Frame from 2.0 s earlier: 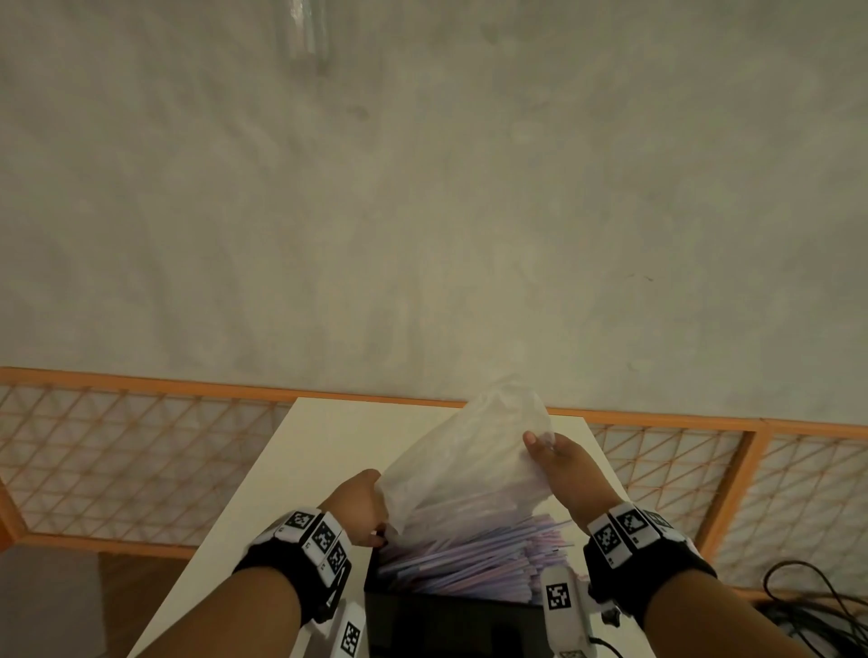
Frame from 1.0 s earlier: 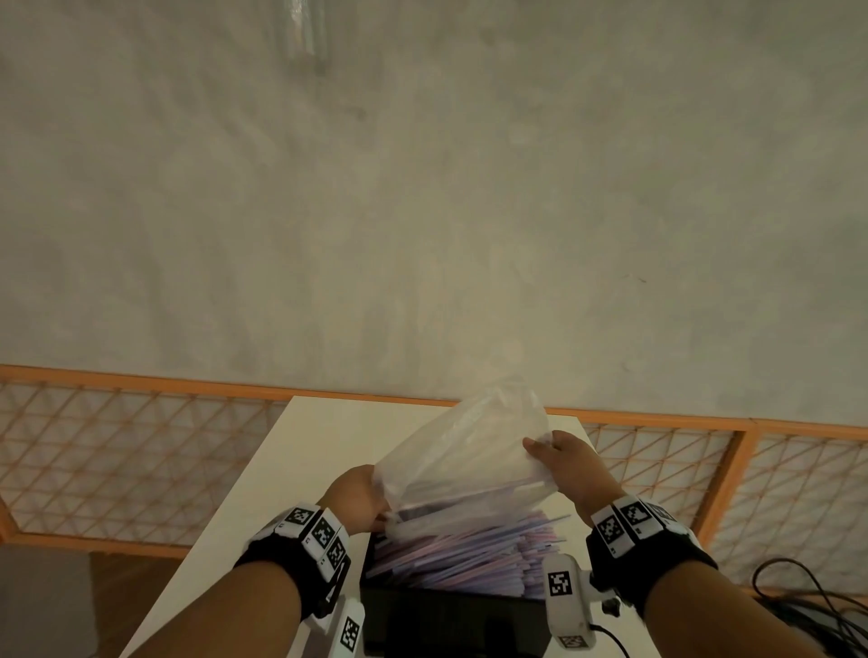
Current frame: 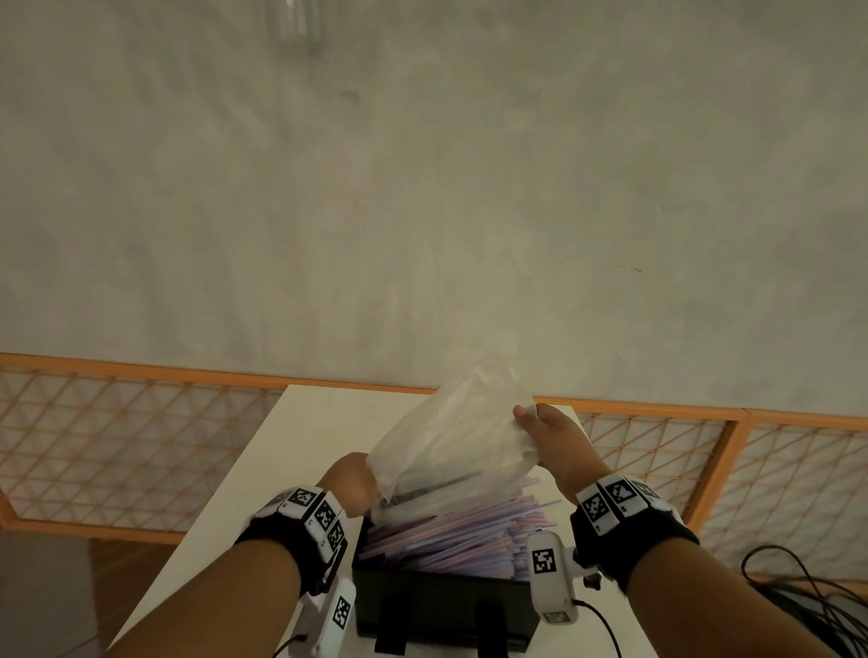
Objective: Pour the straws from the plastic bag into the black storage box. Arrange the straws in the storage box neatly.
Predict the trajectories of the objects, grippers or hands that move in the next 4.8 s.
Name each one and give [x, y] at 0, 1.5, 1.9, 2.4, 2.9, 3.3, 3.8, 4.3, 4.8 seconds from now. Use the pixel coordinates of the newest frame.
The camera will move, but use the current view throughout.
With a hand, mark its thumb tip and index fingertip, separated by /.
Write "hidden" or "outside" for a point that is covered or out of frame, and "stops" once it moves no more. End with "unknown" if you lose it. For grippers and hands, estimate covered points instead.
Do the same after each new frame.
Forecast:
clear plastic bag: [454, 445] [307, 574] [309, 626] stops
bunch of pink and purple straws: [458, 535] [417, 532] [407, 532] [428, 533] [476, 528] [488, 503] [490, 517] [494, 516] [480, 508]
left hand: [374, 484]/[376, 487] [284, 564]/[284, 552] [254, 584]/[242, 509] [400, 517]/[403, 483] [441, 550]/[439, 497] [446, 548]/[441, 504] [434, 521]/[435, 505] [438, 514]/[449, 490] [434, 516]/[443, 491]
right hand: [513, 405]/[520, 436] [429, 471]/[417, 457] [437, 523]/[420, 498] [479, 517]/[458, 502] [497, 511]/[486, 500] [461, 554]/[466, 545] [440, 573]/[447, 555] [450, 564]/[451, 560] [423, 556]/[441, 526]

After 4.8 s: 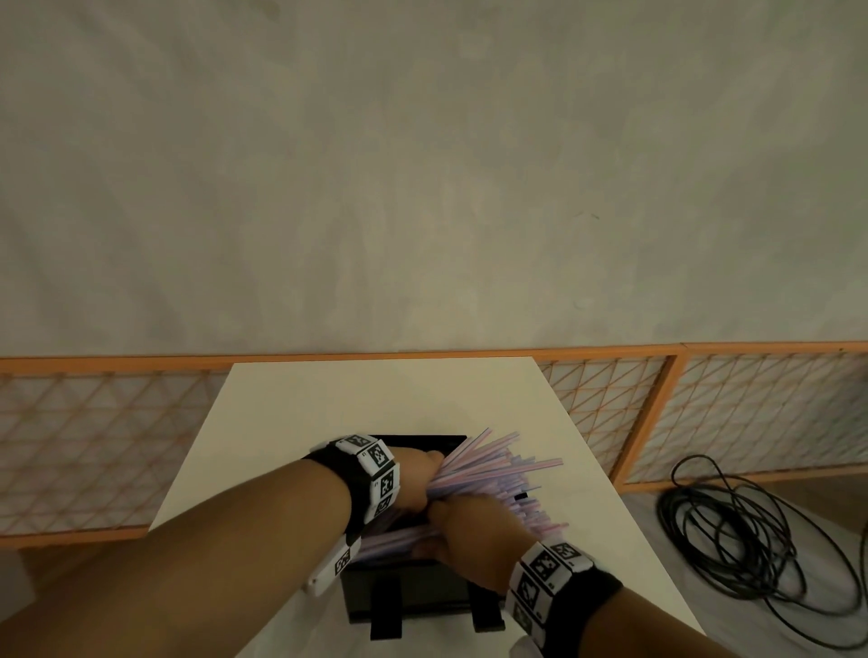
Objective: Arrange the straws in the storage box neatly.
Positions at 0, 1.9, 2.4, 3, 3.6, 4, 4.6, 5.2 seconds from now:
bunch of pink and purple straws: [468, 486] [467, 494] [472, 490] [465, 509] [459, 507] [464, 498] stops
left hand: [420, 498]/[425, 470] [412, 522]/[420, 482] [414, 501]/[422, 473] [429, 513]/[429, 479] stops

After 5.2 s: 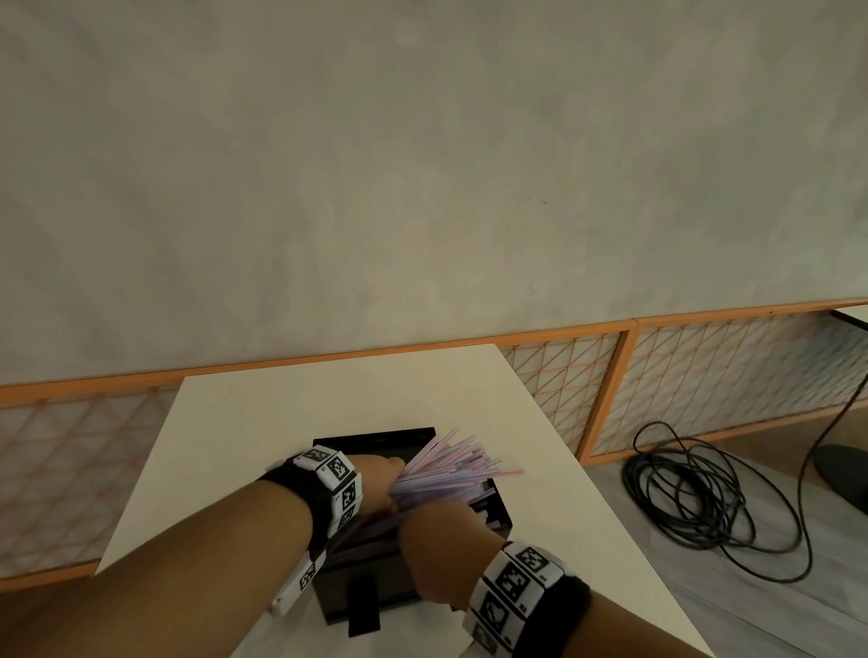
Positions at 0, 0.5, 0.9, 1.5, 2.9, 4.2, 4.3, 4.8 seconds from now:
bunch of pink and purple straws: [431, 484] [431, 485] [448, 472] [431, 485] [442, 488] [416, 455] [417, 452] [405, 458]
left hand: [396, 506]/[389, 476] [392, 493]/[389, 473] [397, 502]/[402, 477] [399, 506]/[406, 477] [400, 513]/[400, 484] [401, 475]/[398, 465] stops
right hand: [427, 557]/[428, 551] [427, 564]/[423, 536] [404, 555]/[411, 460] [443, 500]/[472, 436] [417, 552]/[420, 548] [420, 552]/[406, 489] [424, 558]/[410, 487] [429, 570]/[420, 493]

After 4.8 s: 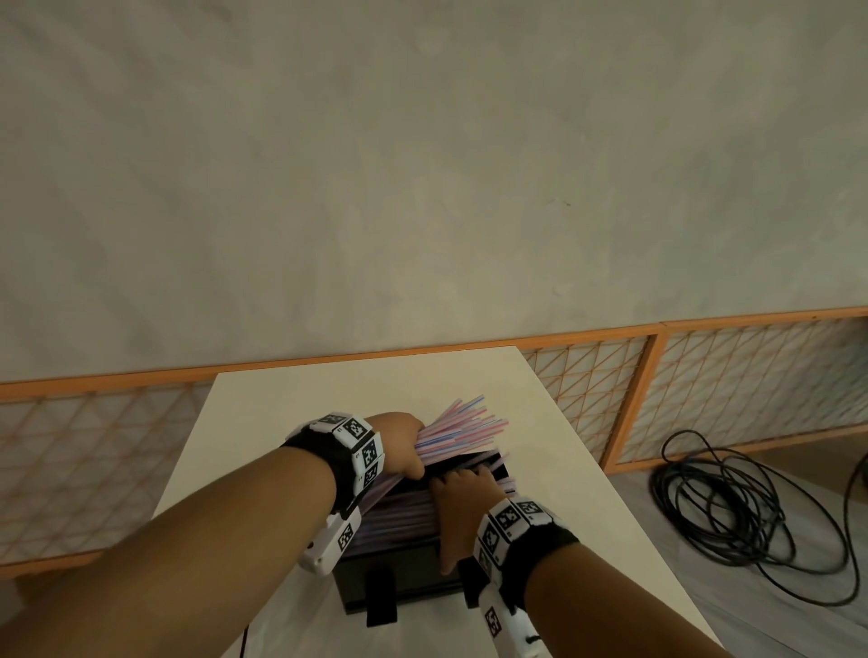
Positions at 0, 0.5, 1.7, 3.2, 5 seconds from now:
bunch of pink and purple straws: [423, 454] [422, 449] [409, 442] [448, 498] [429, 483]
left hand: [420, 473]/[416, 459] [417, 469]/[415, 458] [407, 458]/[401, 444] [430, 524]/[426, 477] [386, 489]/[391, 473]
right hand: [445, 565]/[437, 490] [418, 491]/[422, 478] [454, 494]/[441, 480] [460, 441]/[479, 424] [424, 573]/[423, 548]

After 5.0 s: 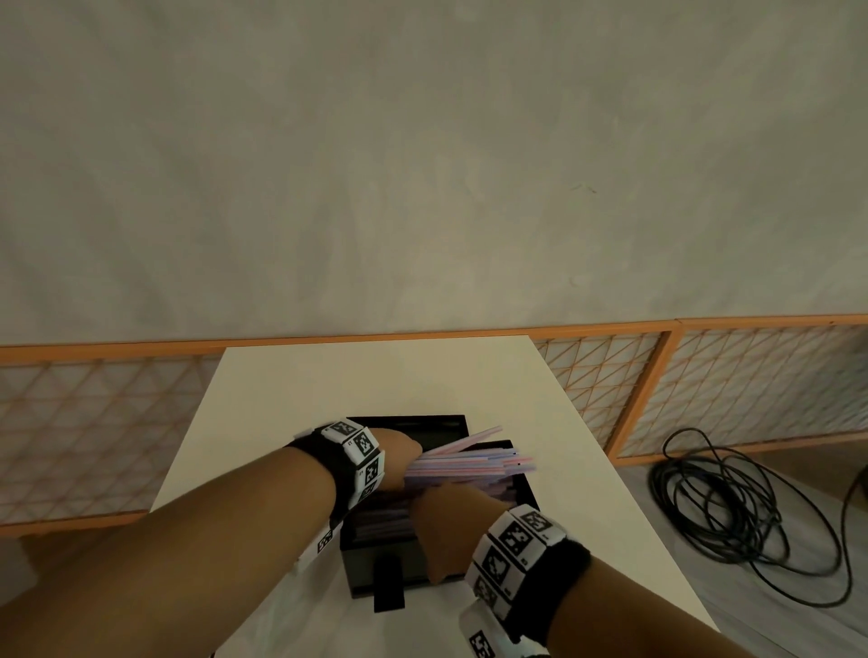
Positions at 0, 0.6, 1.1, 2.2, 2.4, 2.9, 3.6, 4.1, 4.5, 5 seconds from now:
bunch of pink and purple straws: [445, 472] [443, 471] [437, 454] [428, 440] [428, 444] [429, 443] [420, 470] [448, 492] [440, 498] [435, 498]
black storage box: [414, 549] [414, 549] [414, 549] [414, 549] [414, 549] [414, 549] [414, 549] [435, 543] stops
left hand: [401, 476]/[406, 459] [398, 480]/[403, 465] [402, 463]/[400, 460] [393, 466]/[396, 453] [398, 467]/[399, 449] [397, 468]/[398, 449] [399, 474]/[400, 454] [420, 506]/[408, 467] [424, 484]/[417, 442] [367, 500]/[347, 475]
right hand: [439, 562]/[437, 537] [437, 540]/[426, 511] [420, 496]/[430, 499] [430, 491]/[428, 488] [435, 490]/[423, 484] [435, 490]/[430, 481] [434, 475]/[432, 465] [483, 434]/[486, 424] [508, 443]/[510, 429] [529, 467]/[520, 459]

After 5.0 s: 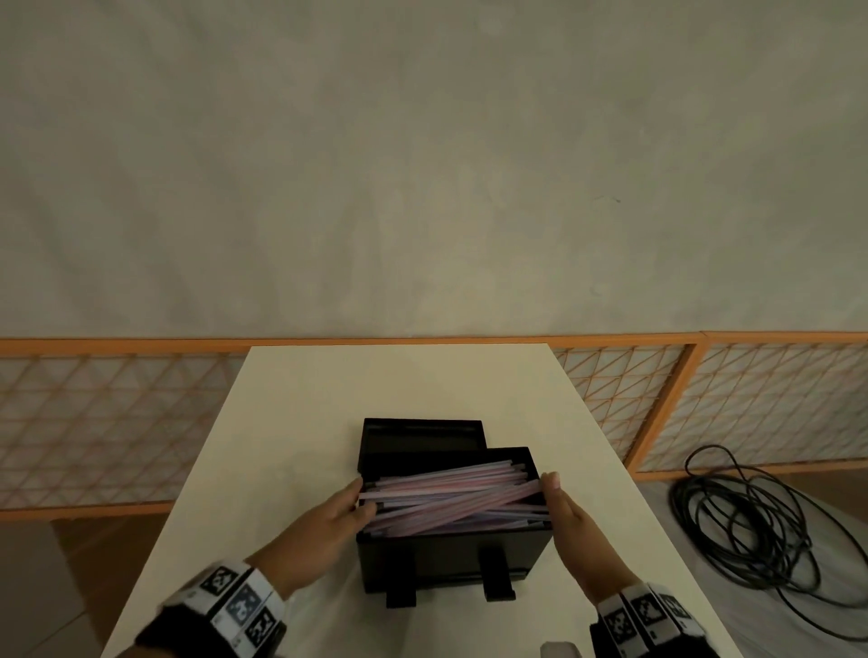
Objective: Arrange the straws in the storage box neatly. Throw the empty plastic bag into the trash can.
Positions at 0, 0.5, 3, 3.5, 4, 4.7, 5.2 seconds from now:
bunch of pink and purple straws: [452, 501] [456, 496] [447, 475] [443, 495] [448, 505] [426, 508] hidden
black storage box: [452, 545] [452, 544] [461, 512] [449, 535] [448, 551] stops
left hand: [385, 498]/[365, 474] [413, 538]/[396, 550] [364, 529]/[383, 522] [364, 514]/[372, 509] [390, 526]/[391, 525] [394, 497]/[397, 472] unknown
right hand: [546, 475]/[537, 467] [513, 520]/[500, 506] [530, 428]/[523, 440] [525, 512]/[533, 489] [507, 514]/[499, 517] [459, 501]/[453, 496] unknown

